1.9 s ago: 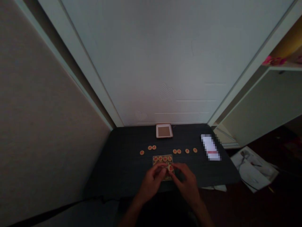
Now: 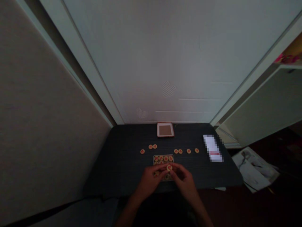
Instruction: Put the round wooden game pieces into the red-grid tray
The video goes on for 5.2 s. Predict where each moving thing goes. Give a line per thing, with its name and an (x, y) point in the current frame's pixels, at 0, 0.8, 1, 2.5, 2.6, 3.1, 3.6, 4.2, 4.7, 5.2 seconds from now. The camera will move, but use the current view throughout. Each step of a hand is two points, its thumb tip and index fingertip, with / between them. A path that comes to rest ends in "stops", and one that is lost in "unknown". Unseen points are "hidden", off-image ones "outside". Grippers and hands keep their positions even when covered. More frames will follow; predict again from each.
round wooden game piece: (169, 168) (175, 164) (173, 165) (169, 172) (169, 171) (181, 163) (185, 164) (173, 163) (167, 163) (166, 164)
left hand: (168, 171)/(171, 166) (164, 168)/(165, 165) (168, 170)/(169, 165) (167, 174)/(169, 171) (166, 174)/(167, 169) (156, 168)/(158, 159) (156, 170)/(160, 162) stops
right hand: (171, 172)/(169, 165) (177, 165)/(177, 164) (176, 166)/(174, 164) (170, 174)/(169, 171) (170, 173)/(170, 171) (183, 165)/(181, 162) (183, 165)/(185, 162) (174, 165)/(173, 164) (166, 164)/(166, 165) (169, 166)/(167, 165)

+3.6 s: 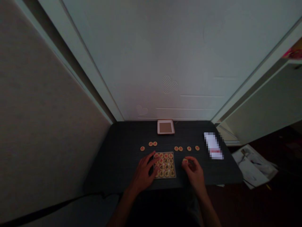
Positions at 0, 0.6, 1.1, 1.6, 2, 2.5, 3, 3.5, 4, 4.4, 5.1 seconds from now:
round wooden game piece: (185, 161) (173, 161) (167, 161) stops
round wooden game piece: (143, 148) (143, 148) (143, 148) (143, 148) (143, 148) (143, 148) (143, 148) (143, 148) (142, 148) (146, 146) (156, 150)
left hand: (156, 167)/(160, 159) (156, 168)/(162, 160) (156, 168)/(162, 161) (156, 168)/(162, 161) (156, 168)/(162, 161) (156, 167)/(162, 160) (156, 167)/(160, 160) (143, 151)/(143, 145) (144, 150)/(143, 147) (148, 150)/(147, 146) (156, 154)/(156, 147)
right hand: (183, 162)/(185, 159) (174, 163)/(173, 161) (166, 161)/(166, 162) (169, 164)/(167, 163) (170, 168)/(166, 164) (170, 167)/(166, 163) (171, 167)/(168, 163) (184, 160)/(182, 156) stops

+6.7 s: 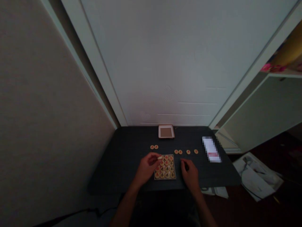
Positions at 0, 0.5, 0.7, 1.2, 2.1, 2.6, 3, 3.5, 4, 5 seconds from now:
round wooden game piece: (160, 158) (157, 154) (161, 158) (163, 163) (176, 164) (172, 167) (166, 169) (163, 168) stops
left hand: (161, 161)/(160, 158) (158, 155)/(155, 152) (162, 161)/(161, 156) (164, 165)/(165, 163) (154, 164)/(156, 159) (154, 163)/(157, 159) (154, 163)/(157, 159) (154, 164)/(156, 159) (154, 163)/(156, 159) (152, 153)/(153, 148)
right hand: (183, 162)/(181, 161) (182, 162)/(180, 161) (178, 165)/(176, 161) (173, 167)/(171, 163) (175, 167)/(174, 164) (172, 168)/(172, 166) (166, 169)/(165, 168) (163, 169)/(163, 169) (164, 170)/(163, 170) (183, 164)/(181, 161)

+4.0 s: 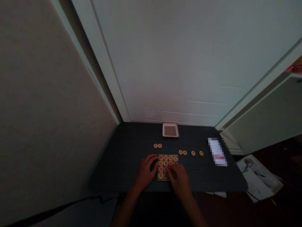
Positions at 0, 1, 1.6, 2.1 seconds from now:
left hand: (157, 163)/(160, 159) (155, 152)/(156, 147) (157, 148)/(157, 146) (158, 151)/(157, 147)
right hand: (168, 171)/(167, 170) (188, 165)/(186, 163) stops

